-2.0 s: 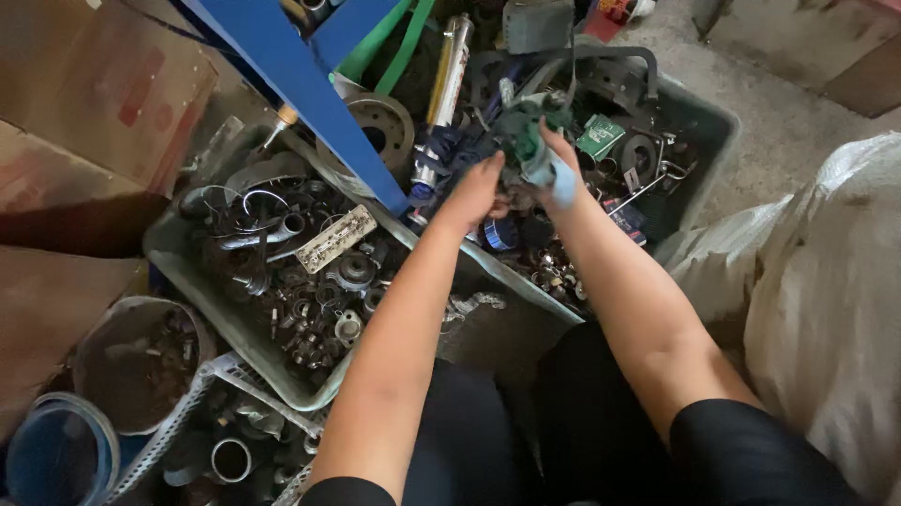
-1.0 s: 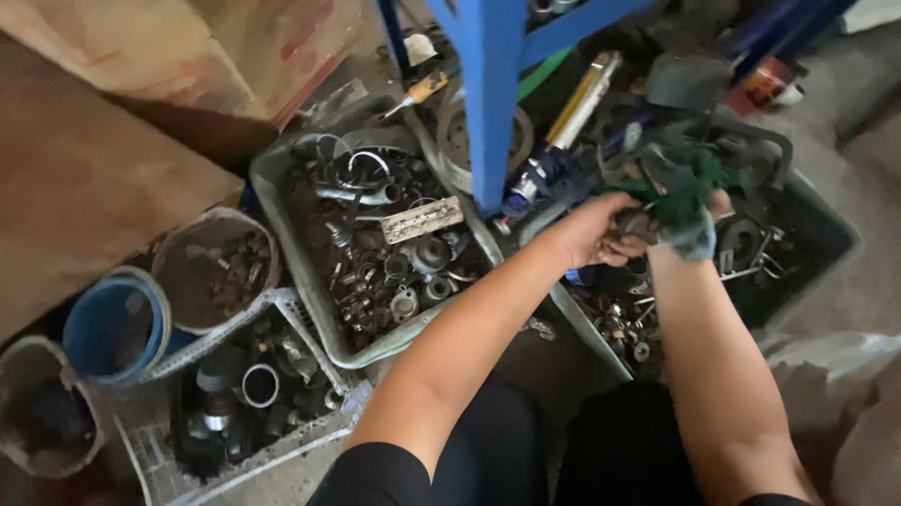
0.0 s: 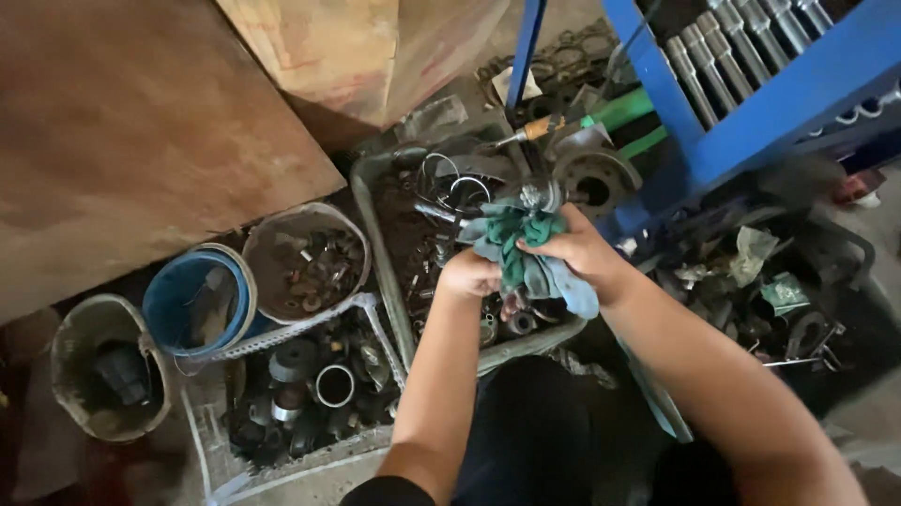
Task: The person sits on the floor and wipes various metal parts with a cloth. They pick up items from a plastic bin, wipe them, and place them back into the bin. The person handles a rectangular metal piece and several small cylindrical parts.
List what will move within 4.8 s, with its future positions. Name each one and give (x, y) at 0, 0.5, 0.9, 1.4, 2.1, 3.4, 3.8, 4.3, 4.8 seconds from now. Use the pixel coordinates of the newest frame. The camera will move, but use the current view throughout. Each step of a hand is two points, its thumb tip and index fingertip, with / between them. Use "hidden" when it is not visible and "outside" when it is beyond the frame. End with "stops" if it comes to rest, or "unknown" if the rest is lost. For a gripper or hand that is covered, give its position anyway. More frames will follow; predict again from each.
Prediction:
green and light blue cloth: (532, 250) (516, 201) (479, 224) (470, 229) (491, 232) (490, 221) (487, 229) (498, 217) (479, 233)
dark metal rod with ball joints: (524, 253) (496, 244) (477, 237) (470, 246) (485, 246) (479, 240) (481, 239) (482, 238) (462, 253)
left hand: (497, 272)/(523, 240) (504, 224)/(506, 220) (477, 254)/(480, 241) (458, 255)/(475, 258) (476, 256)/(491, 268) (467, 249)/(483, 269) (467, 271)/(456, 253) (476, 252)/(483, 256) (460, 258)/(480, 265)
right hand: (520, 244)/(512, 217) (526, 172)/(513, 173) (478, 197)/(469, 202) (464, 205)/(451, 197) (488, 203)/(470, 199) (499, 202)/(482, 201) (480, 216)/(481, 202) (495, 197)/(495, 191) (478, 209)/(467, 209)

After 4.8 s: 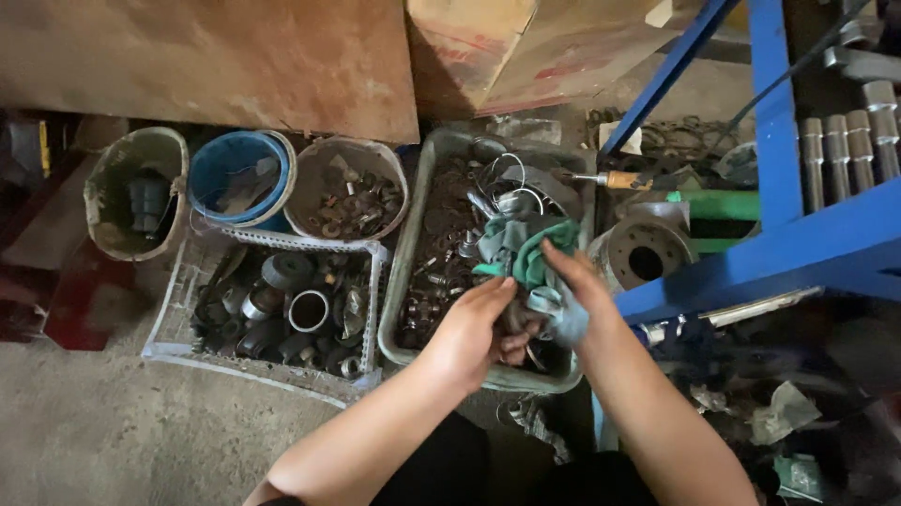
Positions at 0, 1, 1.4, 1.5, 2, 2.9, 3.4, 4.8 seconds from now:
green and light blue cloth: (538, 267) (555, 272) (549, 283) (550, 281) (537, 283) stops
dark metal rod with ball joints: (514, 278) (534, 280) (535, 288) (534, 288) (528, 285) (525, 282) (522, 283) (520, 276)
left hand: (513, 283)/(528, 300) (531, 297)/(541, 304) (530, 300)/(541, 307) (528, 299)/(527, 302) (523, 296)/(533, 309) (516, 289)/(525, 293) (513, 292)/(512, 295) (509, 298)/(508, 295)
right hand: (549, 245)/(537, 239) (566, 240)/(556, 231) (549, 258)/(540, 253) (551, 247)/(544, 244) (548, 257)/(536, 255) (543, 247)/(539, 248) (537, 250)/(536, 253) (533, 260)/(551, 257)

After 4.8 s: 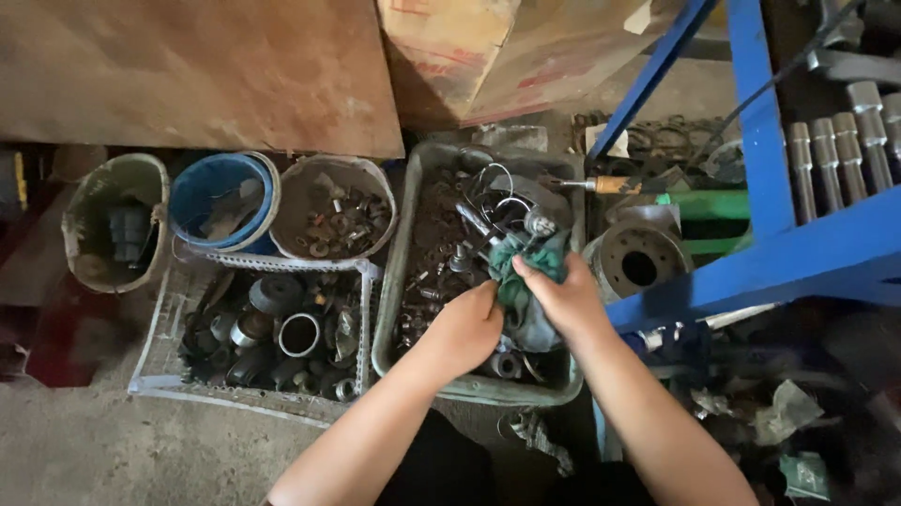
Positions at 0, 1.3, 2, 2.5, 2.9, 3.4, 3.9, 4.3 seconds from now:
green and light blue cloth: (528, 282) (529, 282) (531, 284) (536, 280) (537, 282) (559, 261) (570, 261) (561, 252)
dark metal rod with ball joints: (507, 281) (512, 285) (513, 285) (521, 289) (509, 277) (522, 286) (530, 283) (521, 266)
left hand: (497, 303)/(496, 301) (506, 315)/(508, 305) (510, 317)/(511, 309) (508, 311)/(516, 319) (508, 304)/(502, 293) (509, 319)/(499, 306) (510, 319)/(502, 305) (507, 297)/(503, 288)
right hand: (519, 265)/(537, 260) (524, 261)/(523, 259) (526, 264)/(530, 269) (557, 269)/(546, 252) (562, 236)/(555, 238) (558, 242)/(570, 228) (588, 217)/(581, 218) (599, 219)/(575, 212)

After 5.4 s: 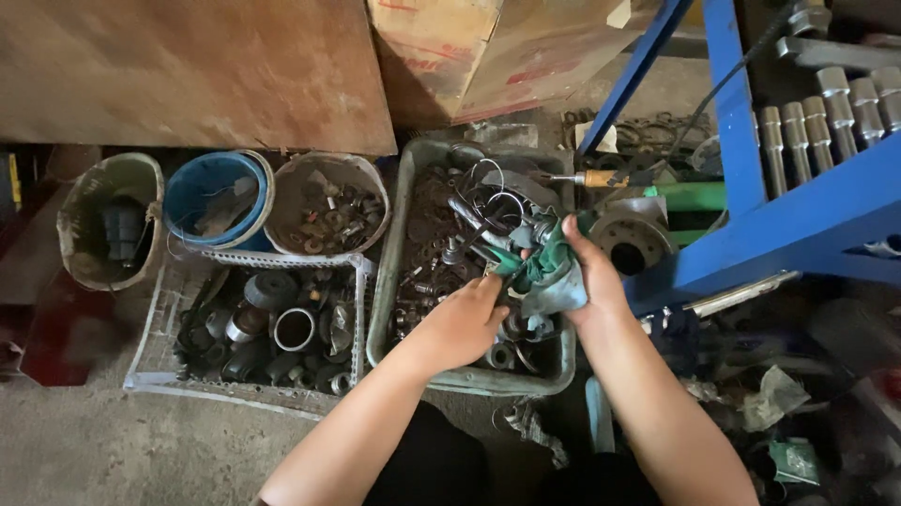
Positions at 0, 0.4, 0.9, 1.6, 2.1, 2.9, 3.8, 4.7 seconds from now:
green and light blue cloth: (546, 273) (550, 265) (545, 271) (558, 246) (551, 239) (559, 235) (559, 261) (564, 273)
dark metal rod with ball joints: (512, 280) (516, 269) (515, 275) (508, 264) (503, 262) (505, 261) (529, 281) (538, 288)
left hand: (505, 311)/(495, 282) (513, 306)/(512, 288) (495, 305)/(495, 278) (474, 304)/(476, 284) (474, 296)/(473, 277) (461, 303)/(471, 271) (510, 309)/(526, 319) (516, 317)/(529, 327)
right hand: (575, 220)/(547, 230) (582, 223)/(554, 215) (572, 210)/(535, 227) (612, 209)/(566, 217) (527, 239)/(540, 217) (531, 240)/(549, 223) (601, 214)/(555, 222) (604, 216)/(576, 234)

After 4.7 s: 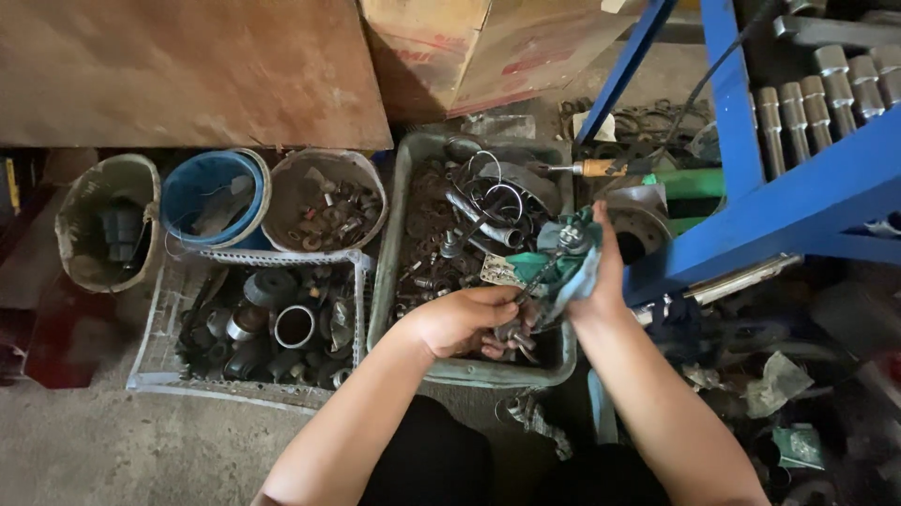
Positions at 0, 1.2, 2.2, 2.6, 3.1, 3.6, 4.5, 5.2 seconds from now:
green and light blue cloth: (563, 263) (564, 278) (501, 291) (504, 298) (481, 289) (493, 277) (492, 296) (512, 308)
dark metal rod with ball joints: (538, 278) (530, 298) (477, 282) (478, 274) (465, 243) (437, 252) (462, 228) (498, 243)
left hand: (515, 308)/(528, 318) (486, 321)/(495, 300) (490, 304)/(474, 283) (483, 293)/(468, 270) (461, 249)/(474, 248) (426, 227)/(445, 216) (457, 221)/(475, 226) (490, 248)/(490, 251)
right hand: (604, 204)/(576, 224) (563, 221)/(551, 238) (489, 258)/(491, 260) (496, 264)/(501, 268) (469, 273)/(468, 267) (509, 239)/(499, 257) (484, 262)/(480, 260) (497, 260)/(486, 267)

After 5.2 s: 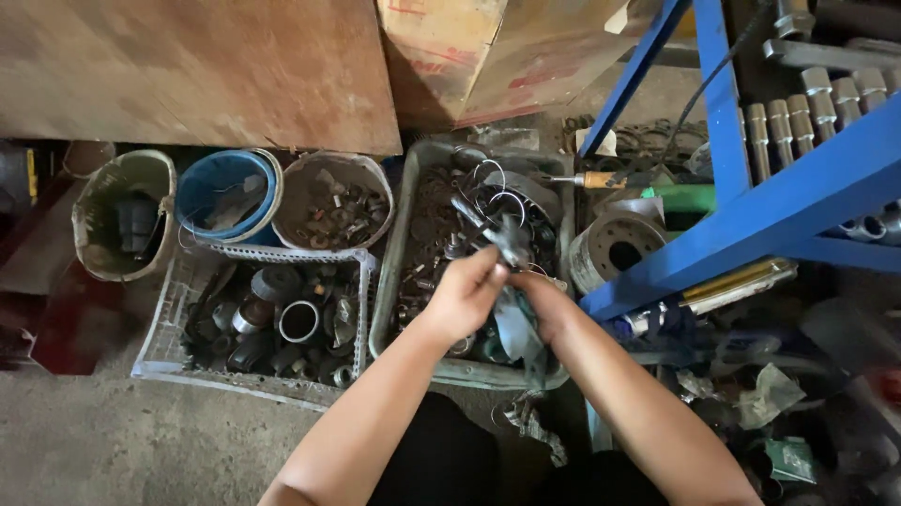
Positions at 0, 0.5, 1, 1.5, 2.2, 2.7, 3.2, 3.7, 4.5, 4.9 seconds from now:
green and light blue cloth: (518, 323) (501, 281) (509, 338) (495, 283) (492, 284) (496, 318) (489, 285) (496, 326) (501, 306) (495, 321)
dark metal rod with ball joints: (507, 259) (451, 259) (508, 270) (448, 253) (443, 247) (476, 254) (442, 259) (481, 251) (456, 281) (453, 281)
left hand: (500, 263)/(500, 266) (429, 246)/(449, 247) (501, 288)/(497, 289) (426, 242)/(444, 246) (423, 237)/(443, 243) (462, 252)/(474, 257) (421, 245)/(438, 249) (468, 249)/(483, 255) (452, 268)/(459, 264) (454, 284)/(457, 269)
right hand: (504, 275)/(493, 282) (484, 294)/(483, 282) (496, 287)/(488, 285) (480, 299)/(478, 283) (476, 298)/(479, 288) (493, 280)/(486, 281) (477, 297)/(477, 283) (487, 284)/(480, 289) (491, 298)/(492, 288) (481, 308)/(483, 302)

